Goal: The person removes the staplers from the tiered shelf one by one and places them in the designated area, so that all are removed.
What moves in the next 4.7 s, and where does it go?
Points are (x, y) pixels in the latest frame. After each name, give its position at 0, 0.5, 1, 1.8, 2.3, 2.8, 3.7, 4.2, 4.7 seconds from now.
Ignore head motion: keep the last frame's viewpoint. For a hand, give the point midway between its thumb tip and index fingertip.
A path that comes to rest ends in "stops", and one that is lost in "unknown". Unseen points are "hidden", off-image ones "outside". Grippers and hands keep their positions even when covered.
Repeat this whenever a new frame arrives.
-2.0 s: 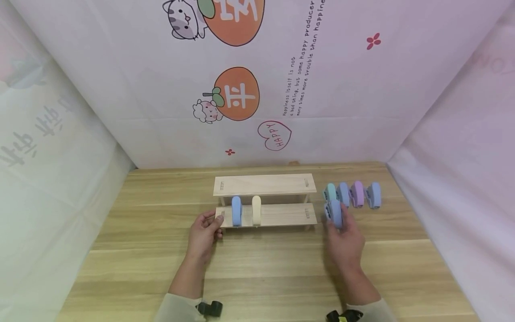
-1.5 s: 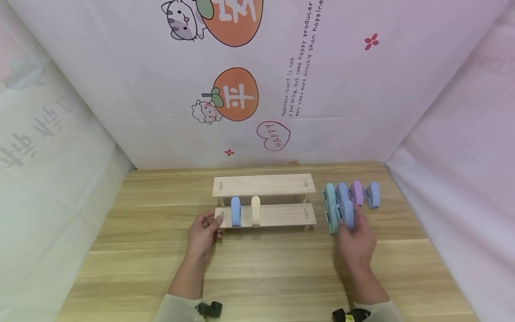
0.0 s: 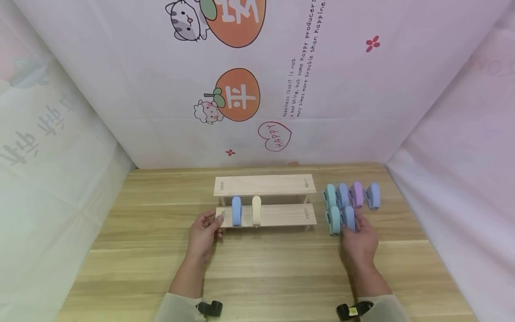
right hand: (356, 218) (355, 218) (358, 216) (334, 212) (313, 212) (291, 212) (263, 212) (259, 209) (260, 207)

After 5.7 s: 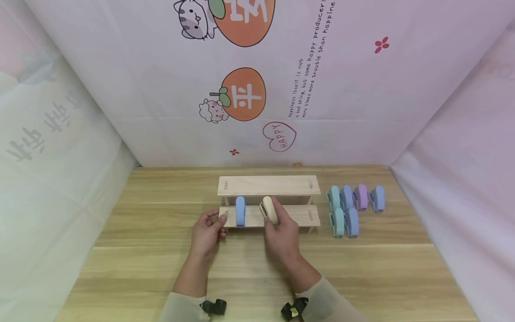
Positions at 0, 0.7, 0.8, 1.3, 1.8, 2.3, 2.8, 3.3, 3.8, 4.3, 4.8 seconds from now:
cream mini stapler: (269, 210) (280, 210) (282, 210) (292, 208) (303, 208) (312, 207) (322, 208) (336, 208) (351, 212) (365, 215) (371, 217)
right hand: (275, 208) (287, 207) (288, 207) (298, 206) (308, 206) (318, 206) (329, 208) (342, 208) (356, 211) (372, 213) (377, 215)

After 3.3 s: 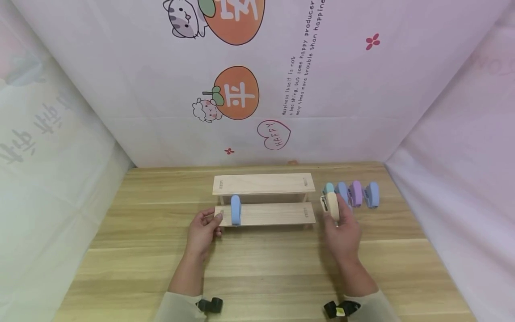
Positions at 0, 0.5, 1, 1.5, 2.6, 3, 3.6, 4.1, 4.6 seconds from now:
cream mini stapler: (331, 206) (345, 209) (359, 212) (365, 214) (362, 216) stops
right hand: (336, 205) (351, 208) (366, 210) (371, 212) (370, 216) (370, 216) (373, 214) (374, 210) (367, 208)

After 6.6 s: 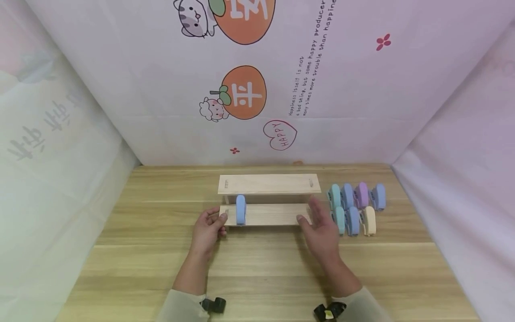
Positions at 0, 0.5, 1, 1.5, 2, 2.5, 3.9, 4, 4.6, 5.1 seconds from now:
blue mini stapler: (241, 209) (241, 209) (241, 209) (241, 209) (241, 209) (239, 210) (251, 210) (254, 210) (270, 208) (283, 207)
right hand: (310, 207) (292, 207) (269, 210) (251, 210) (244, 208) (242, 209) (256, 208) (259, 208) (276, 206) (288, 205)

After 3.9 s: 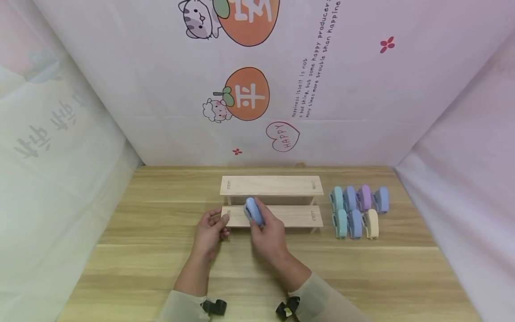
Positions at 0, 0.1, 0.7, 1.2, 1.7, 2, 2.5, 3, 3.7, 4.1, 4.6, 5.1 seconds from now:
blue mini stapler: (253, 211) (256, 211) (273, 209) (285, 209) (297, 207) (304, 207) (315, 207) (319, 210) (336, 208) (346, 208) (365, 211) (380, 212)
right hand: (259, 209) (261, 209) (278, 208) (290, 207) (304, 207) (311, 206) (321, 207) (327, 209) (342, 208) (354, 208) (373, 210) (388, 211)

